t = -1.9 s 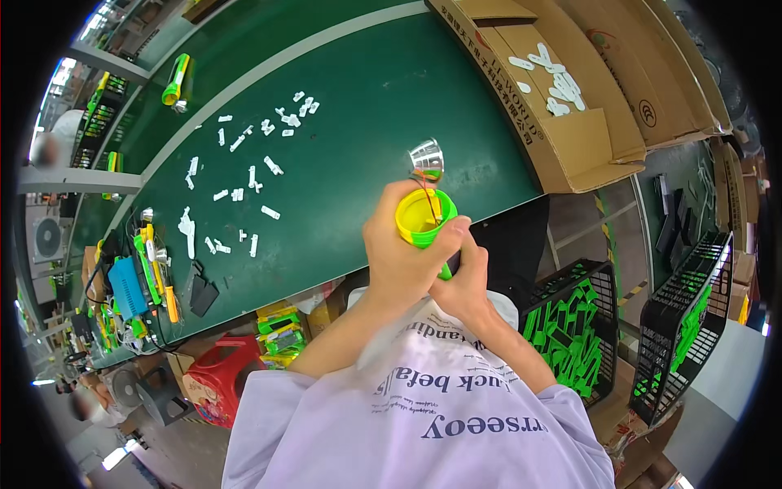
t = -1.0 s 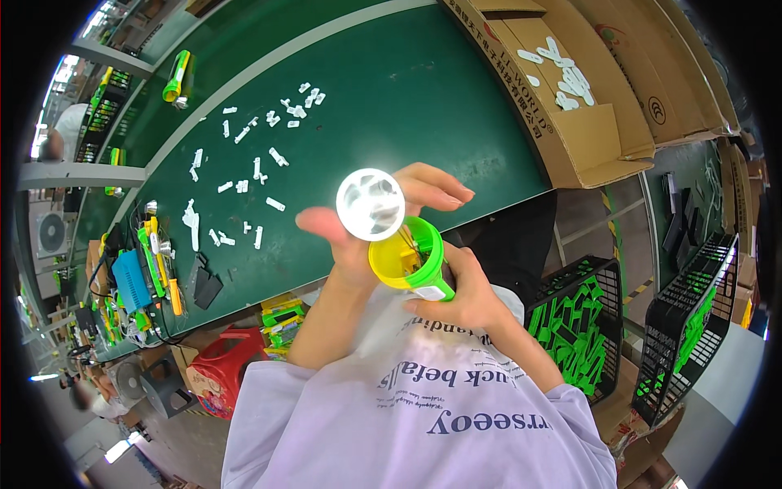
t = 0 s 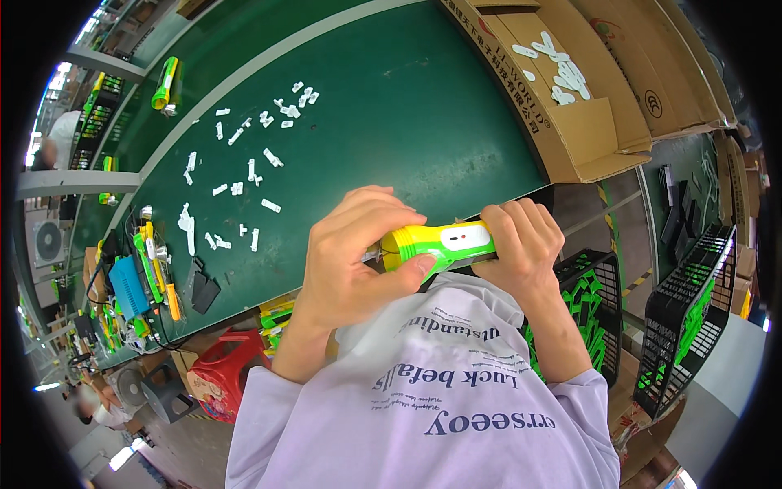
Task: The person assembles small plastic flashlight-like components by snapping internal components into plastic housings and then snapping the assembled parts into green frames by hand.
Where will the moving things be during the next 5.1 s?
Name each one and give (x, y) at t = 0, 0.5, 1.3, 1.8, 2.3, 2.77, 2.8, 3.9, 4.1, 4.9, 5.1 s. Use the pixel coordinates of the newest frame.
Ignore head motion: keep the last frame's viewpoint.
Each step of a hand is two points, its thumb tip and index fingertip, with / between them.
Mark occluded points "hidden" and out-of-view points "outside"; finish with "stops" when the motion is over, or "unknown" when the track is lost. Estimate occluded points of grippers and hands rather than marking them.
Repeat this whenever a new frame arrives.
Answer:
green and yellow flashlight: (440, 243) (470, 223) (473, 235) (485, 238) (484, 241) (470, 208) stops
small white switch slider: hidden hidden (434, 215) (474, 239) (475, 232) (453, 222) (454, 222) hidden hidden hidden (459, 224)
left hand: (419, 262)/(417, 222) (254, 177)/(248, 170) (427, 222)/(433, 202) (458, 243)/(462, 235) (468, 229)/(472, 201) (449, 217)/(430, 188) (448, 215)/(428, 188) (450, 217)/(431, 192) (455, 221)/(432, 195) stops
right hand: (483, 231)/(487, 218) (482, 233)/(453, 220) (476, 266)/(434, 234) (493, 275)/(447, 243) (487, 277)/(450, 256) (460, 242)/(469, 210) (460, 239)/(472, 206) (461, 233)/(478, 203) stops

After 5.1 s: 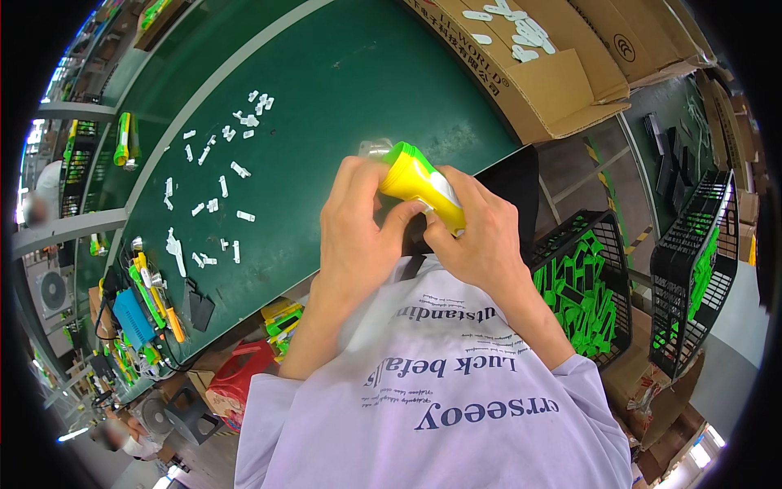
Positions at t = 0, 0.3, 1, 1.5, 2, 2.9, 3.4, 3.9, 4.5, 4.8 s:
green and yellow flashlight: (422, 186) (417, 190) (406, 213) (234, 34) (175, 66) hidden hidden (167, 80) stops
green and yellow flashlight: hidden hidden hidden outside outside outside outside (448, 245) (420, 193) (415, 177)
left hand: (418, 205)/(391, 182) (416, 213)/(388, 188) (397, 243)/(350, 160) (229, 44)/(231, 67) (184, 59)/(176, 85) outside outside (340, 246)/(358, 195) (409, 223)/(378, 179) (398, 209)/(367, 164)
right hand: (432, 216)/(442, 176) (430, 223)/(439, 179) (443, 213)/(420, 182) (435, 158)/(438, 120) (449, 165)/(442, 143) (394, 209)/(395, 168) (416, 206)/(418, 168) (440, 180)/(398, 216) (415, 159)/(382, 164) (433, 144)/(391, 154)

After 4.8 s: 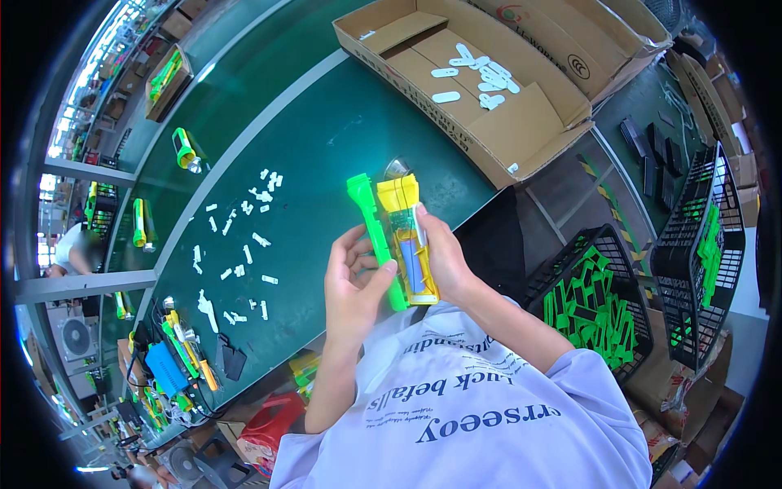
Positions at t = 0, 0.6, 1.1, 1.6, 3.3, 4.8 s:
green and yellow flashlight: (397, 241) (410, 236) (418, 233) (416, 233) (435, 228) (427, 244)
white oval plastic side plate: hidden hidden hidden (211, 318) (211, 318) (213, 299)
left hand: (395, 264)/(366, 229) (422, 269)/(392, 225) (425, 268)/(399, 225) (429, 271)/(406, 234) (205, 301)/(200, 298) (225, 303)/(213, 290)
right hand: (419, 204)/(386, 217) (429, 201)/(403, 209) (435, 205)/(411, 203) (435, 209)/(410, 206) (422, 250)/(425, 218) (411, 273)/(414, 228)

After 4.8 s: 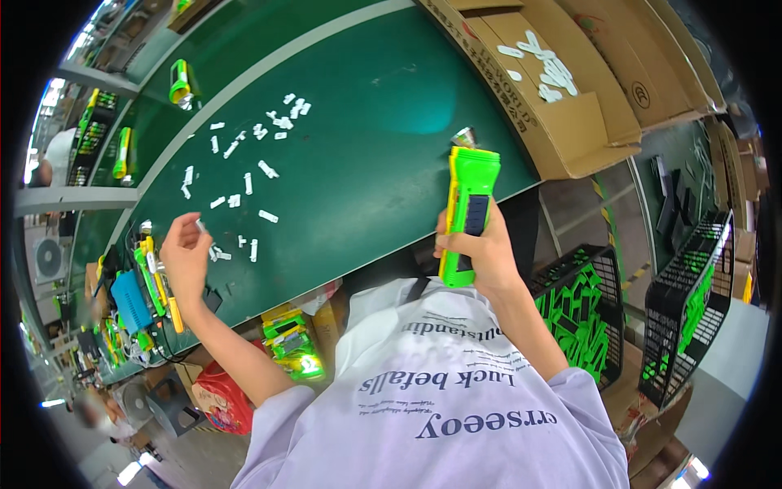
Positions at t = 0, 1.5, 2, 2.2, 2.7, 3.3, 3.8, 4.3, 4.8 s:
green and yellow flashlight: (468, 215) (465, 226) (461, 226) (463, 225) (461, 226) (461, 226) (464, 226) (455, 221) (448, 222)
white oval plastic side plate: (200, 226) (447, 219) (440, 213) (442, 216) (439, 215) (444, 212) (450, 215) (443, 219) hidden
left hand: (214, 232)/(203, 215) (440, 225)/(439, 191) (437, 224)/(439, 199) (433, 223)/(437, 201) (435, 222)/(438, 197) (442, 216)/(438, 193) (446, 219)/(440, 196) (453, 219)/(443, 208) (466, 214)/(447, 198)
right hand: (440, 242)/(453, 194) (444, 259)/(447, 197) (437, 258)/(442, 202) (438, 255)/(447, 200) (437, 257)/(444, 202) (436, 256)/(445, 200) (439, 253)/(444, 201) (428, 249)/(443, 209) (422, 258)/(448, 232)

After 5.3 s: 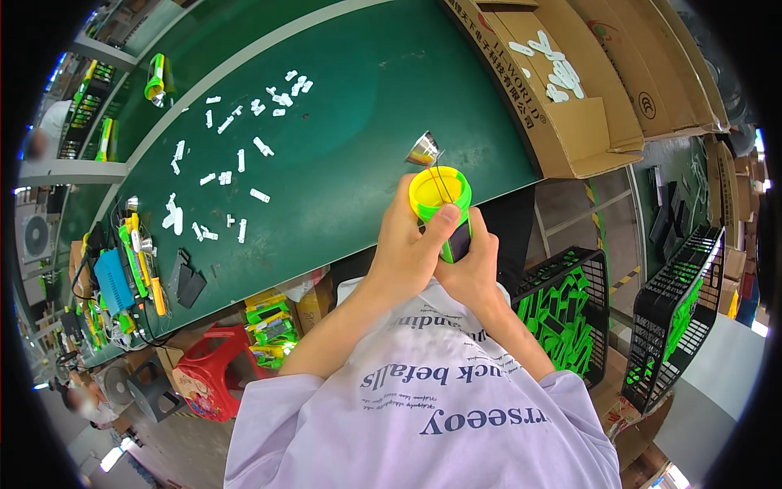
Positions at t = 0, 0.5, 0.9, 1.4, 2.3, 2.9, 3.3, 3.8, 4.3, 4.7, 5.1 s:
green and yellow flashlight: (444, 213) (446, 212) (442, 203) (448, 217) (461, 226) (464, 223) (460, 225) (457, 213) (458, 208) stops
small white switch slider: hidden hidden hidden hidden (261, 106) (461, 203) (468, 205) (458, 210) hidden hidden hidden
left hand: (451, 203)/(446, 188) (439, 196)/(447, 188) (463, 199)/(440, 177) (459, 219)/(427, 164) (266, 107)/(261, 106) (456, 207)/(458, 194) (465, 201)/(448, 144) (461, 199)/(447, 149) (465, 212)/(447, 166) (458, 210)/(440, 169) (461, 213)/(442, 174)
right hand: (419, 248)/(445, 215) (421, 244)/(453, 210) (420, 242)/(454, 210) (416, 270)/(423, 228) (442, 272)/(432, 239) (444, 270)/(428, 231) (443, 274)/(428, 243) (439, 237)/(439, 222) (460, 223)/(465, 228) (458, 226)/(466, 231) (460, 225)/(467, 225)

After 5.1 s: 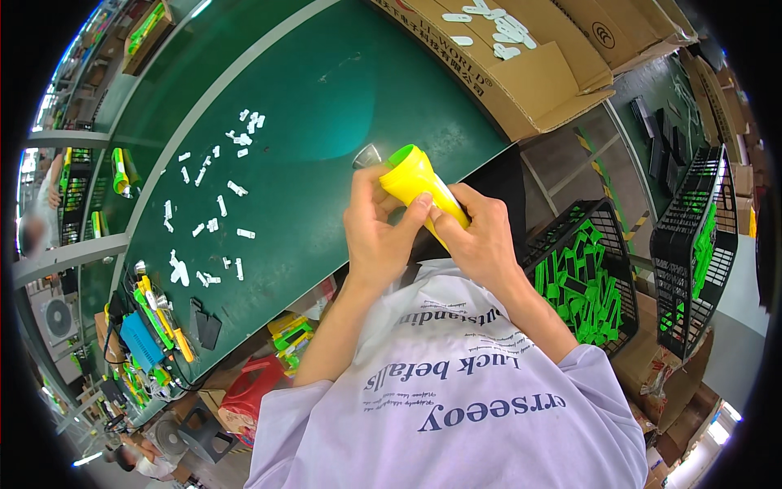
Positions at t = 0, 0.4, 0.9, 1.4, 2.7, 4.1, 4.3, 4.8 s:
green and yellow flashlight: (424, 196) (418, 199) (309, 122) (158, 98) (157, 108) stops
green and yellow flashlight: hidden hidden hidden outside outside (383, 173) (383, 198) (378, 197)
left hand: (429, 202)/(400, 169) (405, 211)/(367, 174) (297, 175)/(291, 166) (177, 90)/(167, 112) outside (378, 210)/(354, 172) (349, 196)/(352, 177) (362, 223)/(354, 183)
right hand: (432, 214)/(443, 211) (429, 226)/(438, 209) (415, 169)/(395, 111) (434, 148)/(433, 130) (433, 157)/(430, 144) (393, 180)/(367, 177) (403, 191)/(378, 192) (410, 191)/(382, 194)

